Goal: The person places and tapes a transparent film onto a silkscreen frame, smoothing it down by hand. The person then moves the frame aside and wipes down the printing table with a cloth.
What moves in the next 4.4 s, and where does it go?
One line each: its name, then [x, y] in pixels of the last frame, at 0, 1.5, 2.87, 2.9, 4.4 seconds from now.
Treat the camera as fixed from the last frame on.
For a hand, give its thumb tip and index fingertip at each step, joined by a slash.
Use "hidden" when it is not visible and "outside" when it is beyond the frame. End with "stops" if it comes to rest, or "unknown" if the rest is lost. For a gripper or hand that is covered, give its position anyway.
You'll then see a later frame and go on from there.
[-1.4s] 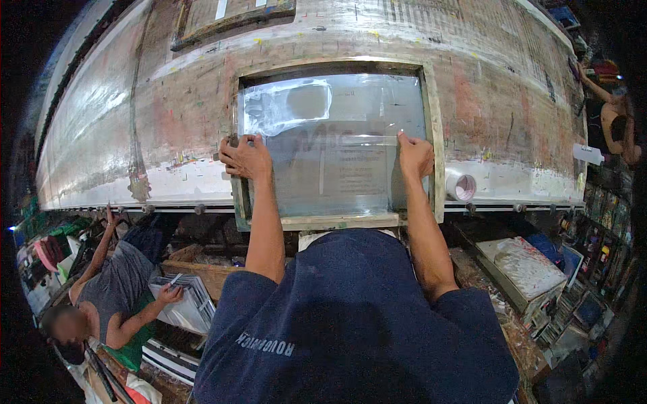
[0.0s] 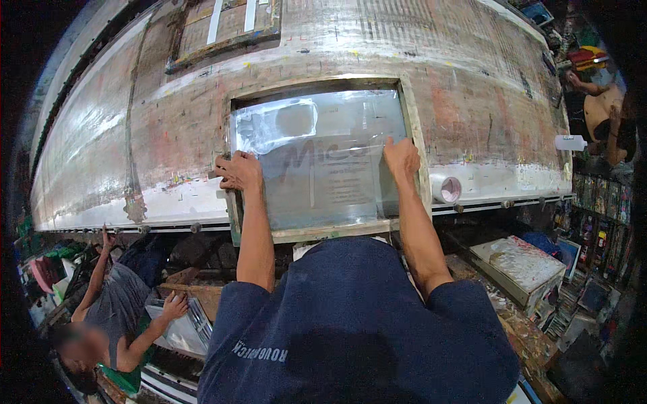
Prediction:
left hand: [247, 156]/[243, 158] [251, 150]/[213, 153] [258, 155]/[235, 151] [268, 153]/[247, 144] [240, 165]/[208, 171]
right hand: [383, 138]/[400, 147] [373, 154]/[389, 136] [371, 173]/[389, 150] [370, 173]/[387, 151] [423, 171]/[433, 169]

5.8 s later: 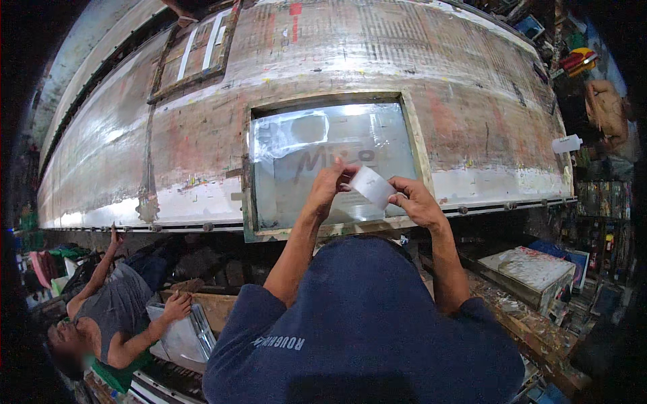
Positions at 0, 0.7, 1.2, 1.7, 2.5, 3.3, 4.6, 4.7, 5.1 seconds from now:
roll of clear tape: [372, 187] [376, 187] [450, 202] [509, 308] [448, 195] [456, 192] stops
short strip of clear tape: hidden [345, 177] [352, 268] [368, 397] [350, 169] [356, 154] [344, 117] stops
left hand: [338, 157]/[356, 169] [330, 167]/[326, 171] [164, 252]/[170, 238] outside [345, 167]/[330, 157] [347, 150]/[341, 145] [326, 128]/[316, 121] stops
right hand: [387, 200]/[384, 193] [373, 195]/[374, 176] [429, 260]/[437, 255] [464, 395]/[488, 403] [444, 180]/[458, 171] [366, 166]/[362, 155] [355, 121]/[369, 116] stops

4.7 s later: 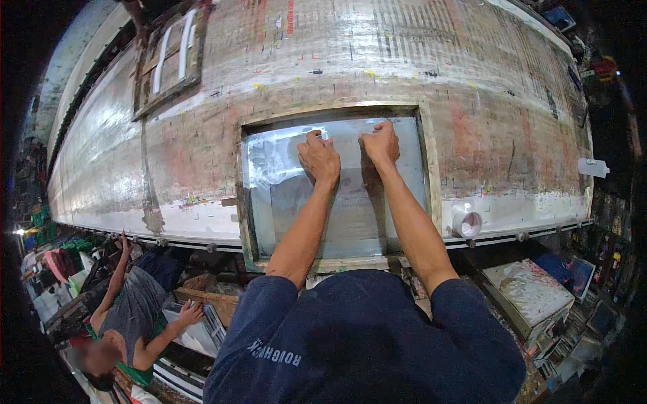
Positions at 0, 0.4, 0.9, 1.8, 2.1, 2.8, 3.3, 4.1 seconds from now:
left hand: [331, 142]/[320, 134] [333, 143]/[320, 134] [326, 131]/[292, 122] [356, 140]/[313, 128] [354, 140]/[314, 126] [346, 144]/[339, 125] unknown
right hand: [362, 136]/[379, 128] [363, 137]/[380, 129] [363, 138]/[380, 129] [370, 131]/[381, 128] [370, 142]/[372, 131] [363, 149]/[368, 129] [363, 165]/[370, 142] [366, 185]/[375, 159]

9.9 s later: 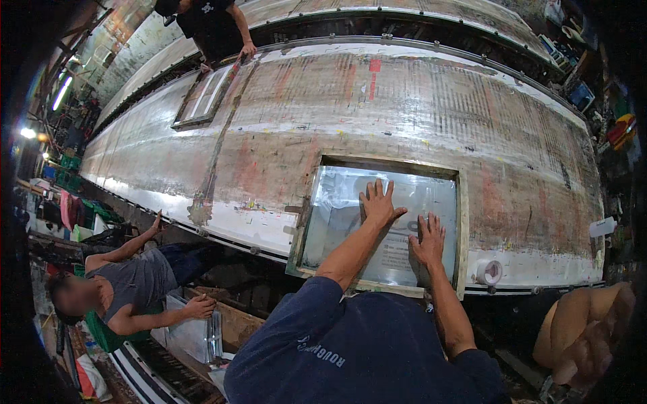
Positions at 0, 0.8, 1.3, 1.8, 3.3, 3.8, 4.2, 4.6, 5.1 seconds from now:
left hand: [407, 211]/[391, 181] [407, 210]/[398, 181] [407, 212]/[396, 183] [407, 213]/[389, 184] [407, 211]/[388, 184] [406, 211]/[394, 183] [406, 211]/[397, 186] [407, 213]/[403, 186] [405, 215]/[404, 193]

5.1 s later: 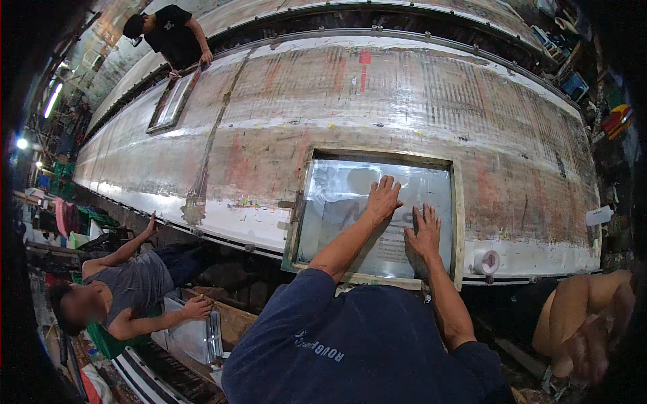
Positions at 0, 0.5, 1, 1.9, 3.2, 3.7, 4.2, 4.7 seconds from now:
left hand: [400, 206]/[398, 185] [401, 203]/[402, 183] [411, 208]/[406, 181] [411, 209]/[410, 180] [406, 211]/[406, 186] [406, 209]/[397, 182] [404, 206]/[396, 185] [397, 204]/[396, 187]

